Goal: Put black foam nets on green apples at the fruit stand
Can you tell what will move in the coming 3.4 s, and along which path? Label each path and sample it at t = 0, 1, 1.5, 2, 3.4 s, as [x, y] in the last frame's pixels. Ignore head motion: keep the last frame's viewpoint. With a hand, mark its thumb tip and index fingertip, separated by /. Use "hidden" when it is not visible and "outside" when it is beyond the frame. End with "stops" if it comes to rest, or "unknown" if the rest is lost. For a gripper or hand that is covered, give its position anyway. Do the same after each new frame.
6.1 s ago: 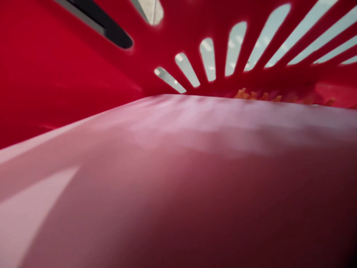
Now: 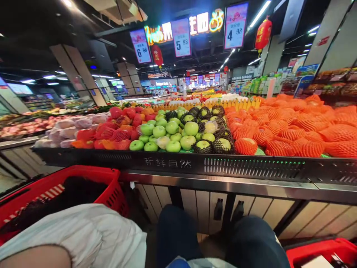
plastic-wrapped yellow-green apple: [210, 127] [210, 127] [210, 127] [210, 127] [219, 125]

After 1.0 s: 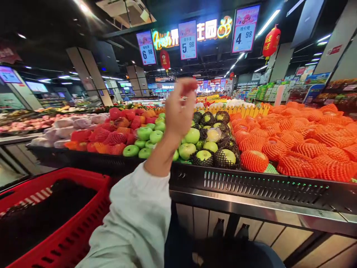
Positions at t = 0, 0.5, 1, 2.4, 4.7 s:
plastic-wrapped yellow-green apple: [214, 136] [214, 136] [214, 136] [224, 132] [210, 114]

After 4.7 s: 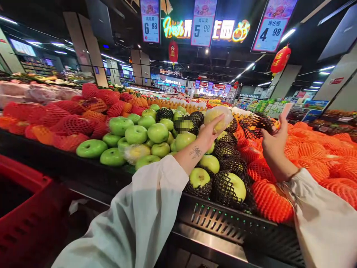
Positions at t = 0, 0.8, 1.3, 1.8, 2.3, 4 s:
plastic-wrapped yellow-green apple: [218, 119] [228, 123] [229, 132] [231, 131] [237, 136] [241, 135]
black foam net: [257, 125] [251, 137] [248, 132] [242, 135] [238, 140] [244, 135]
left hand: [224, 115]/[220, 116] [231, 117]/[231, 120] [241, 142]/[226, 126] [239, 138]/[228, 124] [236, 139]/[235, 126] [244, 153]/[239, 124]
right hand: [258, 130]/[277, 114] [249, 127]/[245, 128] [251, 133]/[246, 126] [236, 143]/[240, 128] [231, 153]/[234, 128] unknown

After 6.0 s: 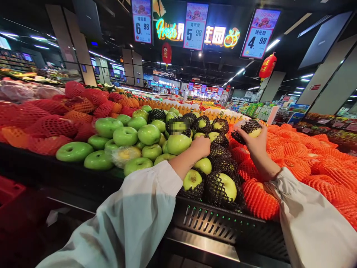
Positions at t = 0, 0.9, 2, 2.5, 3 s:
plastic-wrapped yellow-green apple: [251, 131] [232, 144] [242, 130] [212, 112] hidden
black foam net: [248, 130] [229, 144] [239, 129] [211, 111] hidden
left hand: [207, 151]/[209, 147] [205, 149]/[207, 144] [187, 125]/[181, 123] stops
right hand: [237, 130]/[255, 122] [223, 152]/[231, 139] [236, 121]/[237, 125] [206, 116]/[215, 104] [200, 113]/[206, 118]

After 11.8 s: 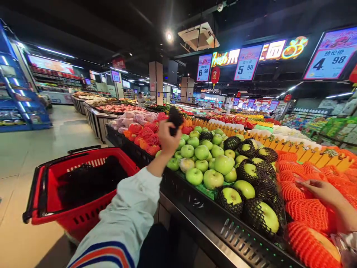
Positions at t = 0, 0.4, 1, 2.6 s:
black foam net: [175, 120] [243, 139] [246, 142] [277, 159]
left hand: [177, 129]/[172, 128] [237, 144]/[239, 142] [240, 154]/[246, 145] [231, 174]/[228, 160]

